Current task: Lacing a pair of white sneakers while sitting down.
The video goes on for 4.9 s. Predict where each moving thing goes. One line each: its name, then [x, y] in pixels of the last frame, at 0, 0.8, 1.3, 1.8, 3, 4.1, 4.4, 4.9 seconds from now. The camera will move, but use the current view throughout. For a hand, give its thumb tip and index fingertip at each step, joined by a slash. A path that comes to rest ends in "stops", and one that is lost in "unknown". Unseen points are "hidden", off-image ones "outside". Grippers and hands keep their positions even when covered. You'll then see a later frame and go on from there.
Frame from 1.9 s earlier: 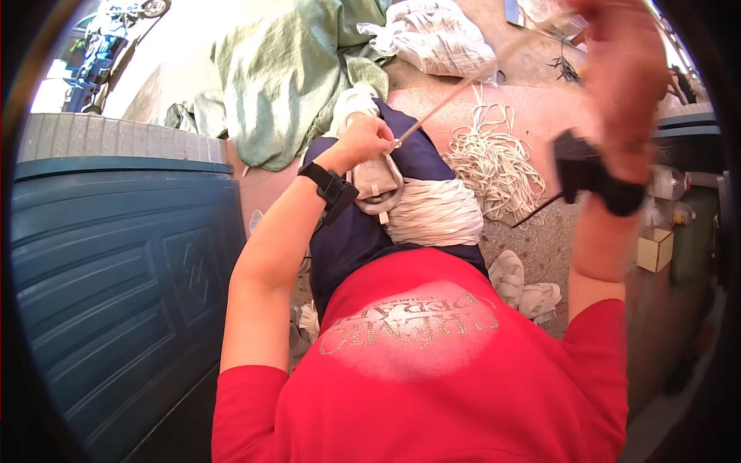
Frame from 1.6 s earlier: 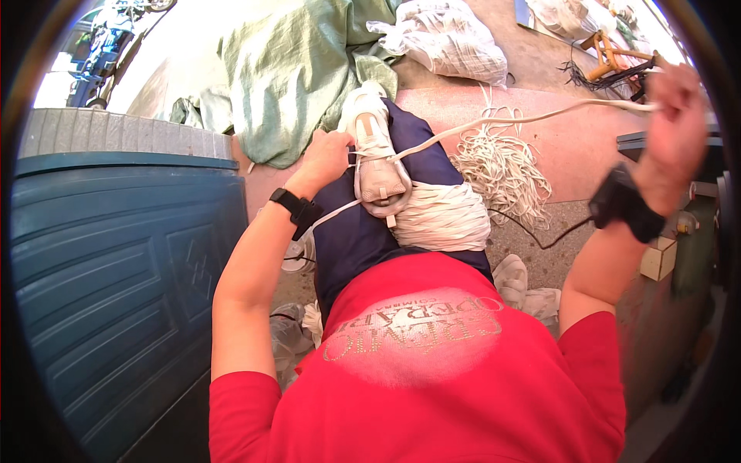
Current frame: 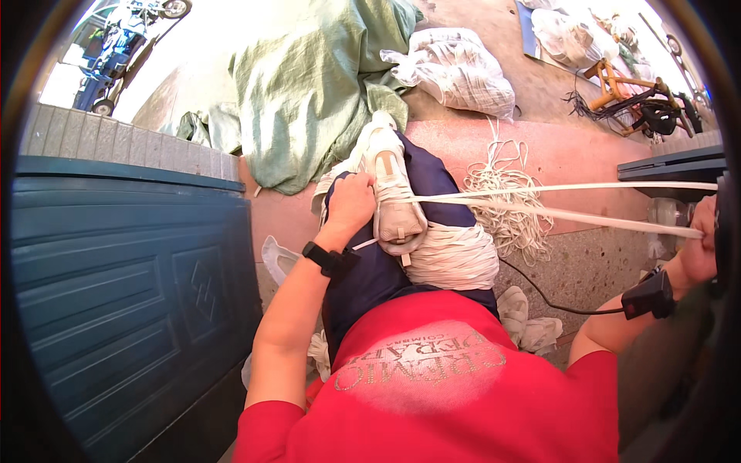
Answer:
white shoelace: [434, 199] [381, 199] [382, 204] [390, 205] [384, 219] [393, 201] [389, 197] [401, 201]
left hand: [370, 184]/[367, 184] [130, 159]/[136, 175] [340, 202]/[343, 208] [380, 210]/[378, 210] [381, 225]/[380, 225] [384, 207]/[381, 206] [388, 206]/[390, 194] [391, 203]/[388, 201]

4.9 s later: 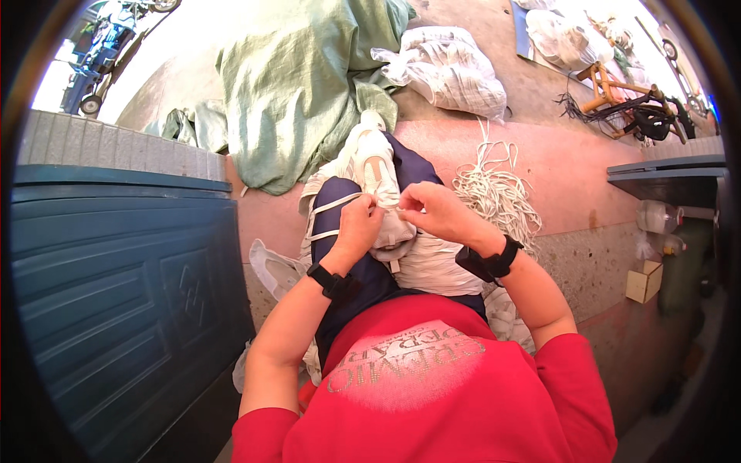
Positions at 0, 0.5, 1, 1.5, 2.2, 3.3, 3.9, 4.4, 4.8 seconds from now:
white shoelace: [390, 206] [383, 191] [380, 189] [381, 190] [387, 208] [369, 211] [389, 198] [395, 192] [381, 196]
left hand: [379, 207]/[376, 205] [376, 201]/[375, 193] [371, 200]/[371, 191] [368, 202]/[373, 190] [199, 214]/[203, 211] [346, 220]/[346, 222] [384, 207]/[381, 201] [389, 203]/[384, 197] [371, 203]/[371, 197]
right hand: [404, 211]/[406, 202] [391, 210]/[394, 204] [390, 214]/[388, 200] [391, 213]/[391, 197] [567, 220]/[561, 219] [394, 208]/[382, 196] [401, 205]/[399, 188] [404, 200]/[402, 185] [390, 200]/[386, 191]

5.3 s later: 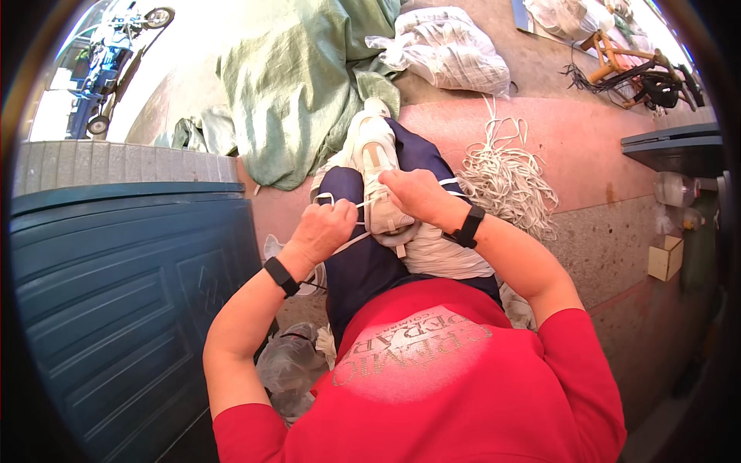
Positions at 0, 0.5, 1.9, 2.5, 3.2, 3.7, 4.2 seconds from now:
white shoelace: [368, 200] [372, 197] [394, 187] [396, 183] [397, 180] [397, 177] [401, 170]
white sneaker upper with beige tongue: [382, 182] [384, 184] [384, 172] [377, 168] stops
left hand: [342, 217]/[343, 213] [148, 231]/[154, 229] [359, 205]/[359, 206] [362, 210]/[355, 208] [380, 181]/[379, 170] [394, 176]/[391, 161] [397, 160]/[393, 148]
right hand: [394, 195]/[390, 181] [522, 156]/[514, 159] [409, 202]/[409, 198] [399, 209]/[400, 206] [403, 208]/[403, 204] [400, 209]/[399, 203] [395, 211]/[393, 204]

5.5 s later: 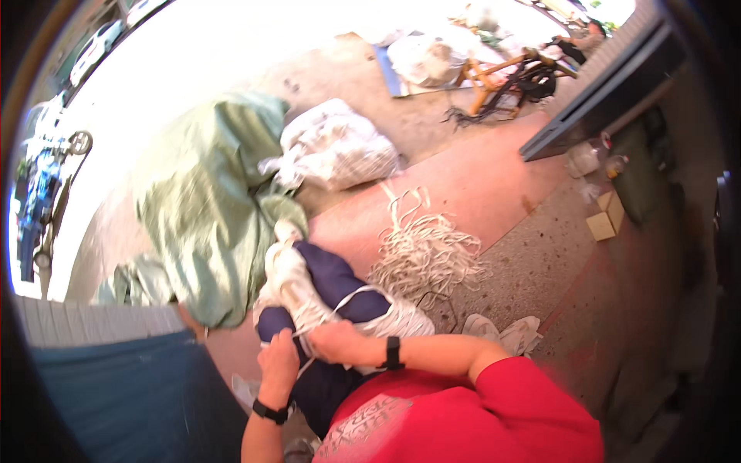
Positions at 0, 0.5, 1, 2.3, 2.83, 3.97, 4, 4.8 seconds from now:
white shoelace: [321, 319] [315, 314] [309, 327] [315, 326] [316, 320] [313, 320] [314, 317] [331, 294]
left hand: [289, 342]/[289, 338] [293, 334]/[294, 333] [261, 337]/[262, 334] [235, 337]/[239, 341] [296, 340]/[294, 341] [272, 342]/[267, 340] [261, 342]/[256, 340] [325, 293]/[322, 281]
right hand: [317, 346]/[320, 342] [306, 340]/[307, 338] [329, 330]/[343, 331] [366, 307]/[364, 305] [345, 311]/[343, 308] [344, 313]/[345, 311] [347, 312]/[348, 310] [339, 317]/[340, 314]

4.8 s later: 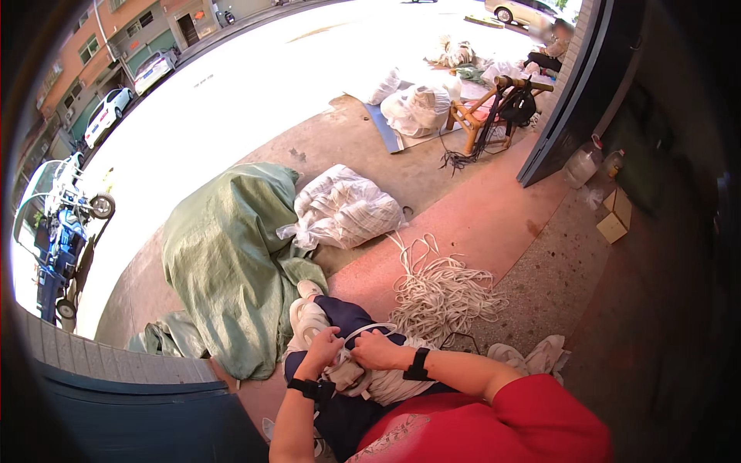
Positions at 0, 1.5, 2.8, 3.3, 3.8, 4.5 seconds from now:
white shoelace: [348, 339] [343, 363] [335, 363] [326, 362] [336, 372] [331, 363]
left hand: [343, 338]/[340, 329] [318, 348]/[318, 345] [308, 379]/[307, 375] [318, 366]/[317, 365] [328, 355]/[335, 354] [214, 347]/[219, 347]
right hand: [358, 359]/[359, 357] [456, 235]/[442, 225] [343, 384]/[340, 380] [333, 312]/[338, 331] [343, 297]/[357, 306] [402, 237]/[395, 250]

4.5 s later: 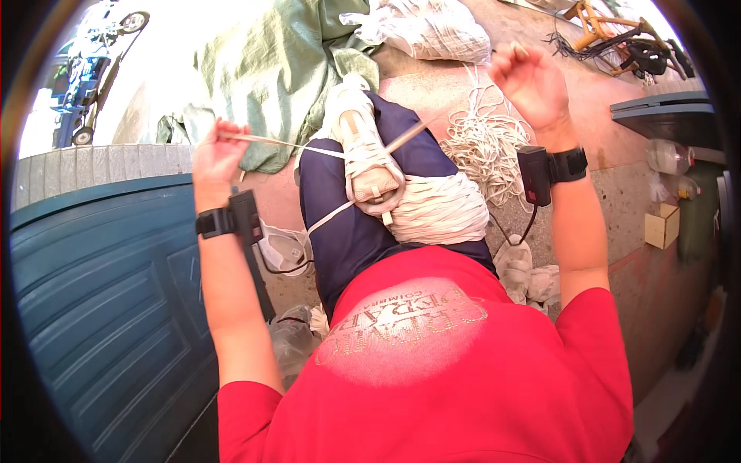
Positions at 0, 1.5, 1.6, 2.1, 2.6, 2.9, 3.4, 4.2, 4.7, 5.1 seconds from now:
white shoelace: [368, 156] [372, 167] [372, 166] [372, 167] [372, 169] [371, 166] [363, 160] [356, 169] stops
white sneaker upper with white lining: [284, 249] [284, 249] [284, 249] [284, 249] [284, 249] [284, 249] [284, 249] [291, 253] [293, 246] [228, 213]
left hand: [222, 116]/[228, 116] [343, 179]/[342, 183] [344, 178]/[343, 182] [351, 188]/[344, 184] [350, 190]/[353, 185] [349, 189]/[351, 185] [357, 152]/[354, 152] [272, 251]/[257, 250] [267, 232]/[265, 237] [182, 215]/[186, 227]
right hand: [529, 47]/[517, 54] [398, 165]/[403, 164] [399, 167]/[406, 166] [400, 173]/[403, 167] [402, 169]/[396, 167] [401, 173]/[396, 173] [368, 151]/[368, 148] [471, 154]/[470, 149] [384, 157]/[382, 150] [279, 245]/[271, 218]

